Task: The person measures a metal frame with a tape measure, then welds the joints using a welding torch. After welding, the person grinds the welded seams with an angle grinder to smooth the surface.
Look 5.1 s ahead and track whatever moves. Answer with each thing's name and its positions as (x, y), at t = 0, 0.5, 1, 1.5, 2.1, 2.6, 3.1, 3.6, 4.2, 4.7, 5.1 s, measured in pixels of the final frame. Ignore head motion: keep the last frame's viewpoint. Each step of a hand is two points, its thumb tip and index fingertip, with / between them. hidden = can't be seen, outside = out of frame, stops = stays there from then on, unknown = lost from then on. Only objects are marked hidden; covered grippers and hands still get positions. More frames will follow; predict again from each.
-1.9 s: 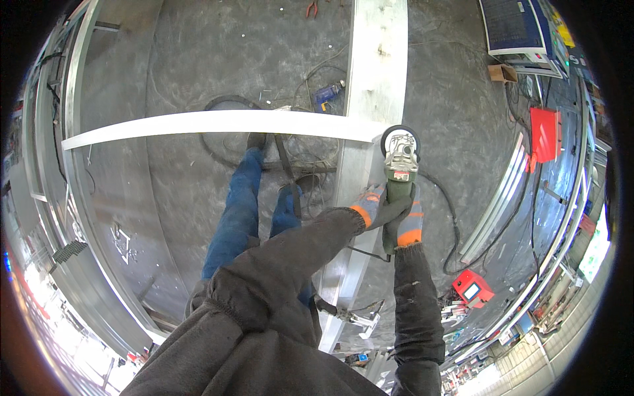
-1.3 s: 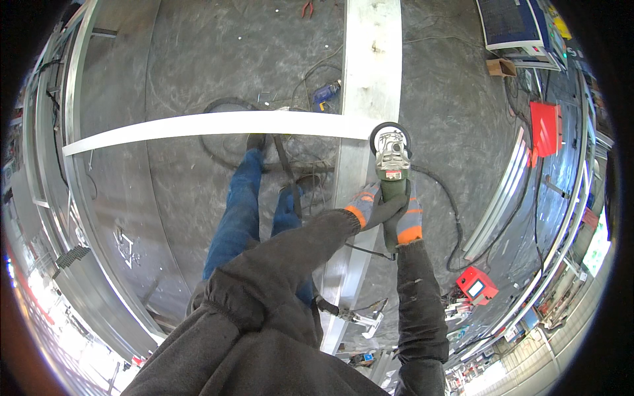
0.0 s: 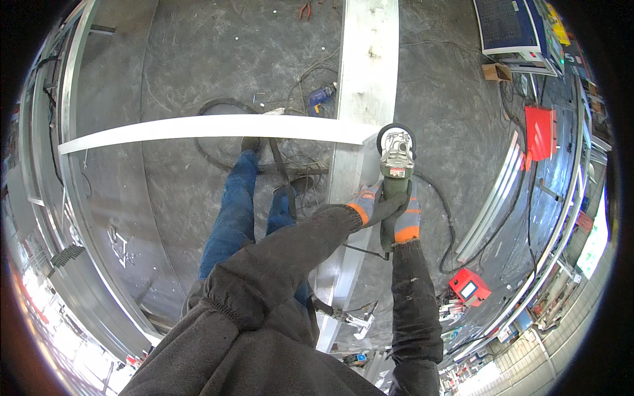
green angle grinder: (395, 180) (368, 203) (368, 194) (393, 178) (393, 182) (392, 181) (363, 193) (363, 188) (347, 186) (387, 194) (387, 193)
left hand: (399, 203)/(394, 186) (384, 220)/(383, 215) (380, 217)/(379, 220) (398, 199)/(394, 184) (399, 199)/(398, 189) (397, 200)/(396, 188) (378, 212)/(373, 221) (377, 207)/(368, 215) (354, 211)/(354, 207) (386, 216)/(384, 209) (389, 213)/(384, 202)
right hand: (377, 198)/(388, 182) (355, 213)/(371, 200) (348, 219)/(360, 203) (373, 191)/(388, 179) (371, 200)/(387, 187) (372, 198)/(389, 182) (344, 212)/(357, 198) (335, 205)/(356, 195) (313, 211)/(328, 200) (363, 212)/(381, 200) (368, 210)/(383, 194)

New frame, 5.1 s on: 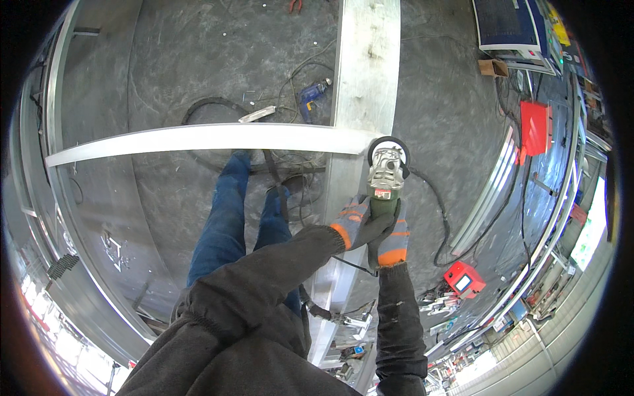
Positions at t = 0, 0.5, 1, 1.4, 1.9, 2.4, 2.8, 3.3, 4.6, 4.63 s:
green angle grinder: (384, 199) (389, 195) (396, 194) (364, 195) (354, 212) (363, 196) (367, 189) (356, 205) (255, 194) (246, 192)
left hand: (387, 220)/(381, 208) (392, 221)/(387, 205) (399, 216)/(393, 208) (371, 226)/(372, 229) (370, 233)/(368, 232) (370, 227)/(372, 221) (373, 221)/(373, 218) (365, 225)/(363, 225) (196, 230)/(202, 216) (184, 228)/(190, 214)
right hand: (365, 217)/(381, 199) (371, 212)/(383, 194) (375, 214)/(388, 198) (345, 221)/(347, 207) (348, 223)/(353, 208) (348, 216)/(355, 203) (343, 210)/(348, 198) (340, 210)/(355, 204) (236, 200)/(252, 189) (227, 199)/(242, 187)

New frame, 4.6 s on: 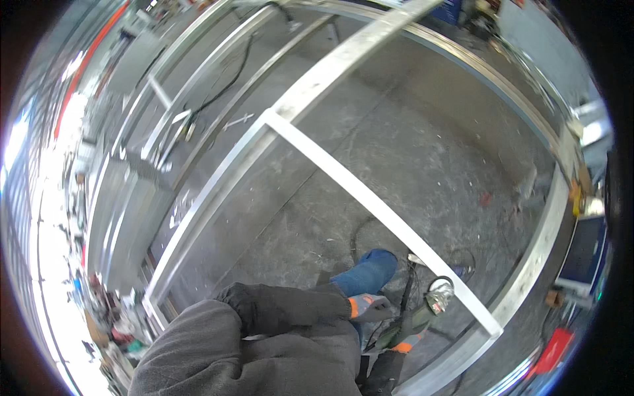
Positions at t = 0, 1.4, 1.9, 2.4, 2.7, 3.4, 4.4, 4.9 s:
green angle grinder: (418, 318) (308, 122) (308, 123) (304, 122) (309, 123) (306, 115) (300, 133) (306, 111)
left hand: (390, 318)/(393, 311) (306, 116)/(308, 122) (306, 119)/(308, 124) (304, 116)/(307, 121) (304, 113)/(308, 118) (307, 112)/(308, 117) (298, 124)/(304, 127) (307, 111)/(307, 121)
right hand: (405, 314)/(413, 312) (314, 115)/(317, 122) (314, 122)/(315, 123) (307, 118)/(312, 123) (319, 124)/(321, 122) (309, 122)/(312, 113) (305, 139)/(309, 138) (309, 108)/(312, 116)

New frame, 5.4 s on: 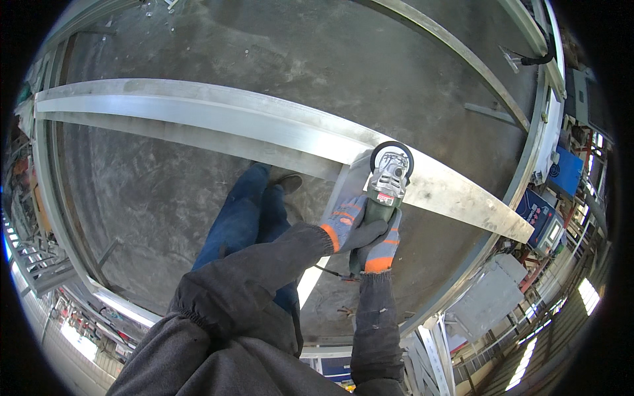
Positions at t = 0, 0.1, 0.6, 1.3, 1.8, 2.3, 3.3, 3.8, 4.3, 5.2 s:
green angle grinder: (382, 202) (381, 202) (379, 201) (344, 208) (337, 217) (301, 217) (285, 183) (301, 181) (310, 175) (327, 201)
left hand: (383, 228)/(379, 204) (382, 229)/(378, 203) (381, 229)/(381, 214) (350, 242)/(351, 236) (348, 237)/(347, 231) (317, 239)/(314, 235) (295, 205)/(296, 196) (307, 205)/(307, 198) (306, 203)/(309, 194) (323, 209)/(320, 201)
right hand: (365, 219)/(386, 205) (365, 217)/(385, 203) (360, 223)/(377, 208) (336, 226)/(331, 211) (325, 229)/(333, 211) (270, 233)/(295, 220) (271, 185)/(285, 183) (268, 181)/(291, 183) (271, 179)/(288, 177) (319, 215)/(319, 201)

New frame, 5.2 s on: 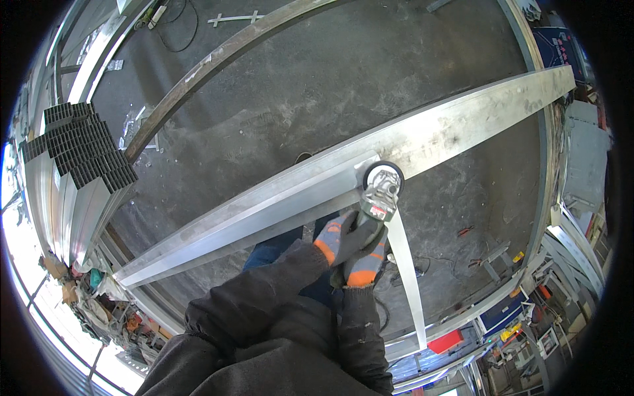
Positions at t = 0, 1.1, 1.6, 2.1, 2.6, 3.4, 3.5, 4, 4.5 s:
green angle grinder: (373, 215) (379, 210) (363, 207) (349, 233) (406, 200) (413, 191) (416, 191) (413, 200) (381, 228)
left hand: (372, 227)/(370, 217) (380, 224)/(373, 214) (360, 241)/(352, 222) (357, 248)/(356, 235) (408, 214)/(410, 203) (419, 201)/(418, 188) (420, 202)/(418, 191) (420, 218)/(417, 208) (392, 230)/(389, 222)
right hand: (375, 230)/(369, 217) (365, 226)/(373, 218) (338, 232)/(345, 219) (337, 246)/(349, 229) (397, 221)/(407, 201) (409, 206)/(416, 187) (407, 209)/(414, 190) (412, 212)/(406, 203) (375, 239)/(379, 220)

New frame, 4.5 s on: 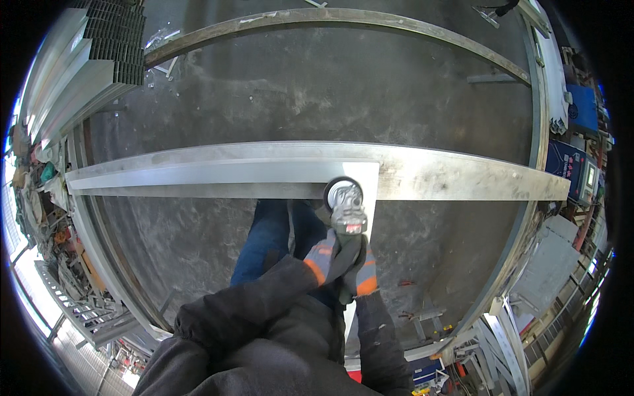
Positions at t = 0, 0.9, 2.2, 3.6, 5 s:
green angle grinder: (349, 234) (356, 222) (397, 277) (396, 212) (409, 251)
left hand: (359, 239)/(357, 232) (368, 237)/(362, 225) (366, 209)/(375, 184) (391, 231)/(394, 221) (348, 262)/(354, 246)
right hand: (340, 241)/(349, 226) (344, 233)/(354, 225) (378, 281)/(386, 275) (378, 224)/(399, 210) (389, 256)/(401, 249)

